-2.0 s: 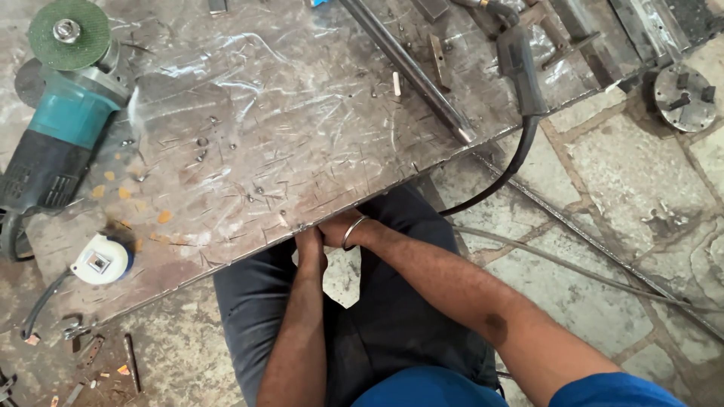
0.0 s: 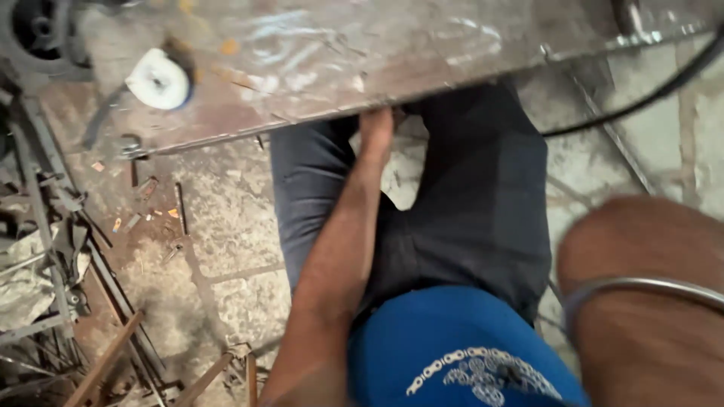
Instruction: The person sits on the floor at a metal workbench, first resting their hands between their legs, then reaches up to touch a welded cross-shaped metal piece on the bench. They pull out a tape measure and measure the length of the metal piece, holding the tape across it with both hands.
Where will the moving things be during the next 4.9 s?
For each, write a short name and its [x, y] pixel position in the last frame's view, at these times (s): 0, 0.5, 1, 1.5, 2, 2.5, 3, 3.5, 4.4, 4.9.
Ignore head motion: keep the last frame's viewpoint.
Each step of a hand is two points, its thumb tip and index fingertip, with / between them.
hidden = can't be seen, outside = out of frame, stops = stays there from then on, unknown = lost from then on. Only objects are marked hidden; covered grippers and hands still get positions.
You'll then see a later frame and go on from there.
left hand: [388, 91]/[394, 91] [411, 118]/[399, 105] [411, 124]/[410, 120] [394, 143]/[390, 141] [423, 136]/[412, 126] [378, 136]/[375, 133] [367, 118]/[369, 116] [365, 124]/[365, 118] [382, 134]/[379, 131] [381, 136]/[380, 135]

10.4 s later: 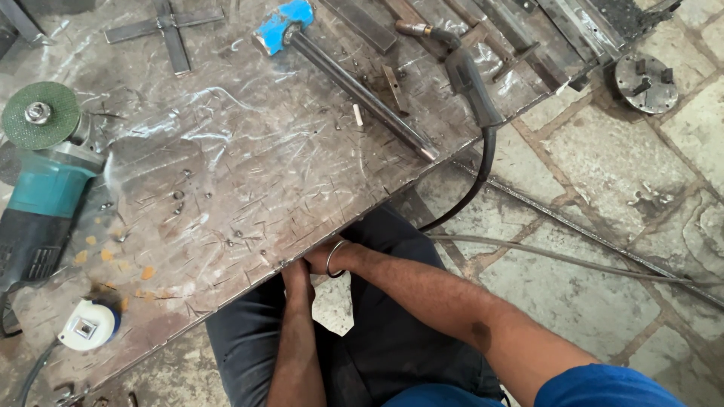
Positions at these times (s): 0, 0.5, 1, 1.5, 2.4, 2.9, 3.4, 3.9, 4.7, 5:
right hand: [303, 266]/[295, 251] [303, 267]/[296, 250] [304, 266]/[295, 251] [303, 264]/[294, 249] [304, 262]/[296, 251] [304, 263]/[295, 250] [304, 263]/[295, 250] [304, 276]/[304, 267] [310, 278]/[313, 268] [313, 284]/[311, 271]

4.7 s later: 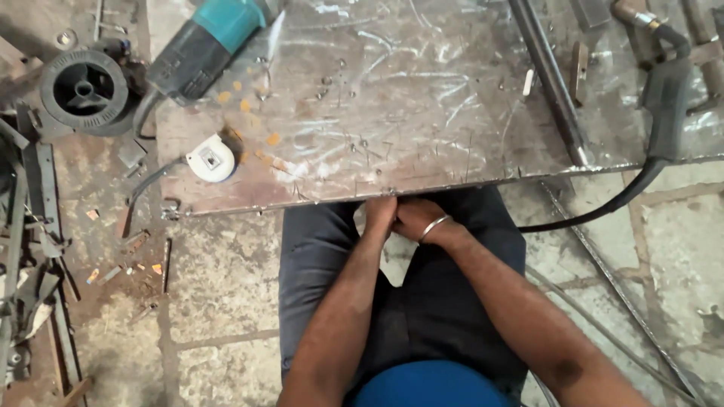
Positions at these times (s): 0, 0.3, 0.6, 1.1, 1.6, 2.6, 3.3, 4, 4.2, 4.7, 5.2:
welded metal cross: outside outside outside outside outside outside outside [413, 57] [413, 106] [402, 116] [395, 112]
left hand: [390, 190]/[391, 187] [400, 192]/[396, 178] [432, 210]/[419, 199] [403, 132]/[386, 118] [396, 104]/[373, 77] [422, 22]/[397, 8] outside [363, 54]/[357, 59] [358, 104]/[356, 101] [345, 130]/[332, 108] [345, 138]/[346, 112]
right hand: [392, 228]/[397, 220] [394, 234]/[395, 222] [393, 228]/[390, 222] [389, 230]/[388, 218] [390, 229]/[389, 216] [387, 230]/[385, 218] [368, 231]/[364, 212] [380, 232]/[383, 220] [378, 238]/[377, 223] [374, 234]/[376, 220] [373, 231]/[373, 214]

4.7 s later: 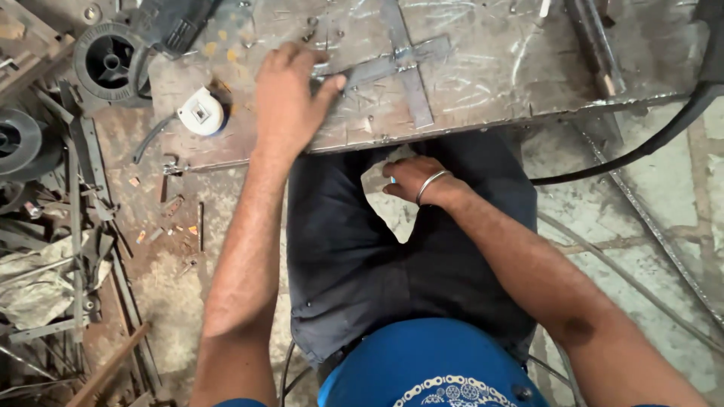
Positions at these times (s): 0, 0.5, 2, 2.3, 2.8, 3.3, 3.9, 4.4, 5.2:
white and blue tape measure: [203, 113] [203, 113] [203, 113] [203, 113] [340, 181] [268, 135] [261, 111] [271, 114] [271, 114]
left hand: [338, 82]/[323, 59] [342, 91]/[339, 64] [334, 76]/[311, 47] [251, 94]/[186, 69] [355, 186]/[335, 142] [289, 140]/[282, 124] [272, 114]/[264, 113] [281, 117]/[276, 115] [280, 118]/[275, 115]
right hand: [386, 192]/[390, 179] [384, 189]/[385, 173] [386, 180]/[387, 169] [388, 179]/[395, 167] [388, 179]/[373, 180] [479, 58]/[477, 63] [440, 50]/[451, 53] [449, 56]/[454, 58] [452, 61]/[453, 57]

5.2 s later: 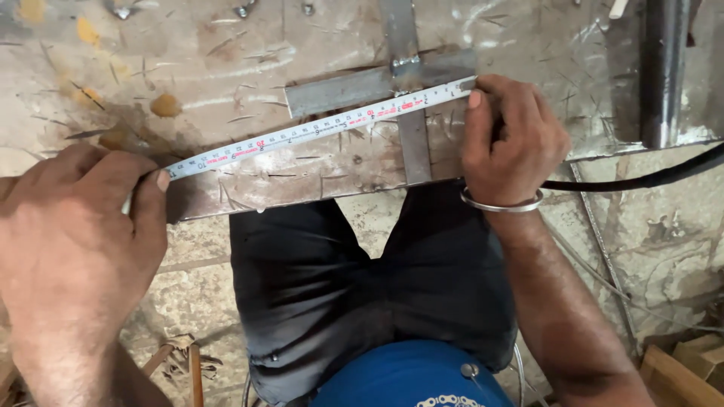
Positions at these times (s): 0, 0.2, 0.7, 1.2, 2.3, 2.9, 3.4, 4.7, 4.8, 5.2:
left hand: [155, 176]/[142, 170] [153, 179]/[137, 182] [151, 177]/[135, 173] [160, 173]/[144, 171] [161, 174]/[146, 166] [160, 171]/[145, 163] [161, 167]/[145, 163] [155, 165]/[141, 157] stops

